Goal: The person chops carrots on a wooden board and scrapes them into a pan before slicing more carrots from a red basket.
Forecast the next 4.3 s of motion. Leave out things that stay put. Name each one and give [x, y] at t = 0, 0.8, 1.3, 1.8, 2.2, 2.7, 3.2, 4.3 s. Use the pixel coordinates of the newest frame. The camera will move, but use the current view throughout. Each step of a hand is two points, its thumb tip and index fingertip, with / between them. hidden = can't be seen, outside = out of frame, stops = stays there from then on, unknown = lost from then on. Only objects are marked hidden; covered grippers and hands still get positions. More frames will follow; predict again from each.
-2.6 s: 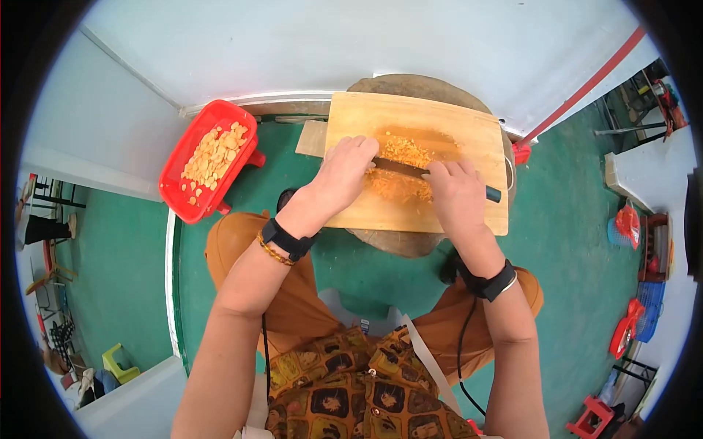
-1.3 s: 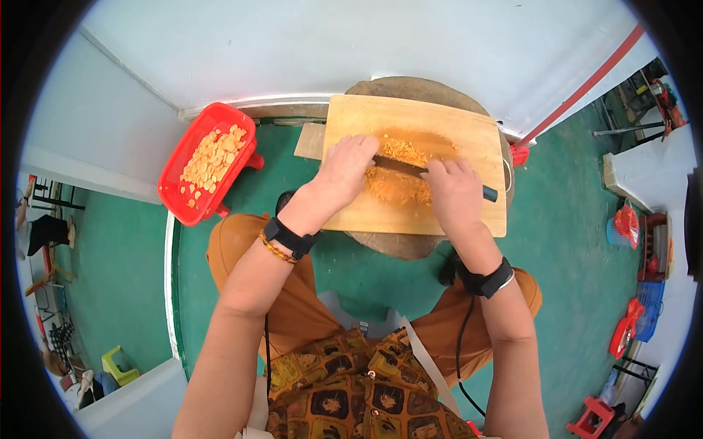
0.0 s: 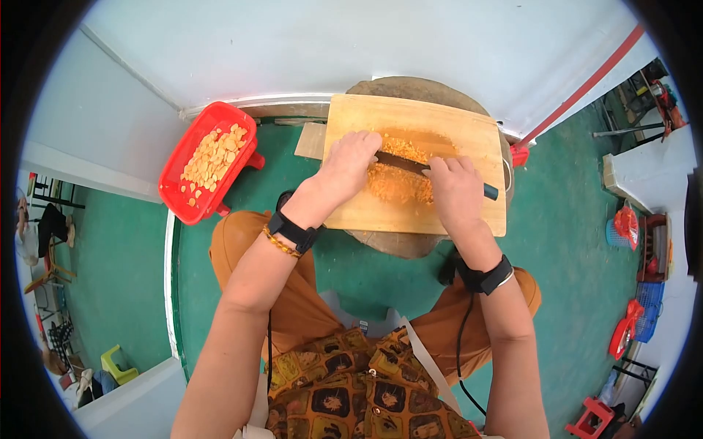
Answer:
kitchen knife with dark teal handle: [416, 168] [414, 173] [416, 174] [409, 180] [411, 178] [416, 175] [400, 179] [413, 171]
left hand: [366, 157]/[370, 152] [364, 162]/[368, 155] [365, 164]/[368, 159] [359, 171]/[363, 164] [362, 167]/[367, 162] [362, 167]/[367, 161] [346, 183]/[351, 174] [359, 165]/[365, 160]
right hand: [427, 174]/[435, 174] [425, 177]/[433, 178] [426, 181]/[433, 180] [423, 186]/[428, 186] [425, 184]/[431, 182] [429, 181]/[434, 180] [420, 182]/[417, 180] [429, 176]/[431, 175]

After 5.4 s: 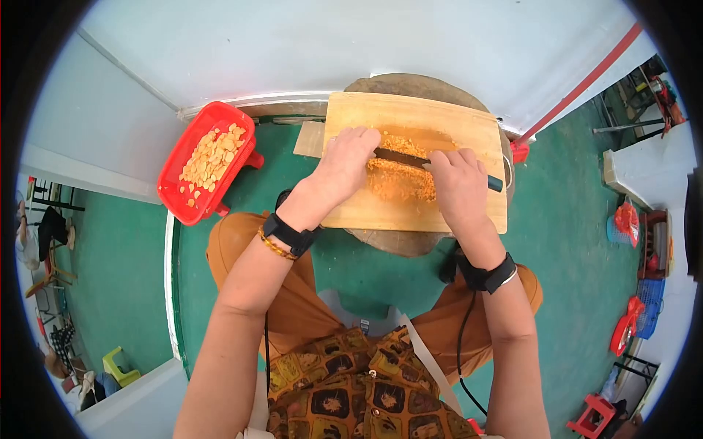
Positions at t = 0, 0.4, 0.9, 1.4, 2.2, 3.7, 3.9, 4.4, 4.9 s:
kitchen knife with dark teal handle: [417, 162] [414, 164] [415, 159] [414, 161] [418, 156] [420, 159] [414, 171] stops
left hand: [363, 154]/[368, 150] [363, 154]/[366, 150] [364, 151]/[368, 147] [364, 150]/[371, 144] [368, 147]/[371, 142] [365, 149]/[369, 143] [360, 164]/[363, 158] [357, 169]/[359, 165] [357, 164]/[362, 159]
right hand: [429, 169]/[435, 168] [426, 168]/[433, 168] [426, 166]/[433, 165] [427, 165]/[434, 164] [429, 162]/[437, 162] [432, 164]/[441, 166] [426, 177]/[434, 178] stops

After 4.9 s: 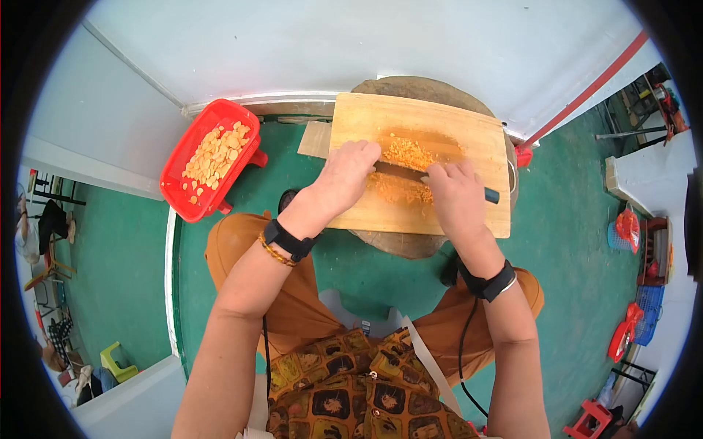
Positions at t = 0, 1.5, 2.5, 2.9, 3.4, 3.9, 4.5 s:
left hand: [364, 165]/[369, 161] [369, 163]/[374, 157] [368, 158]/[372, 155] [372, 155]/[376, 152] [371, 154]/[380, 149] [372, 158]/[378, 153] [367, 162]/[373, 156]

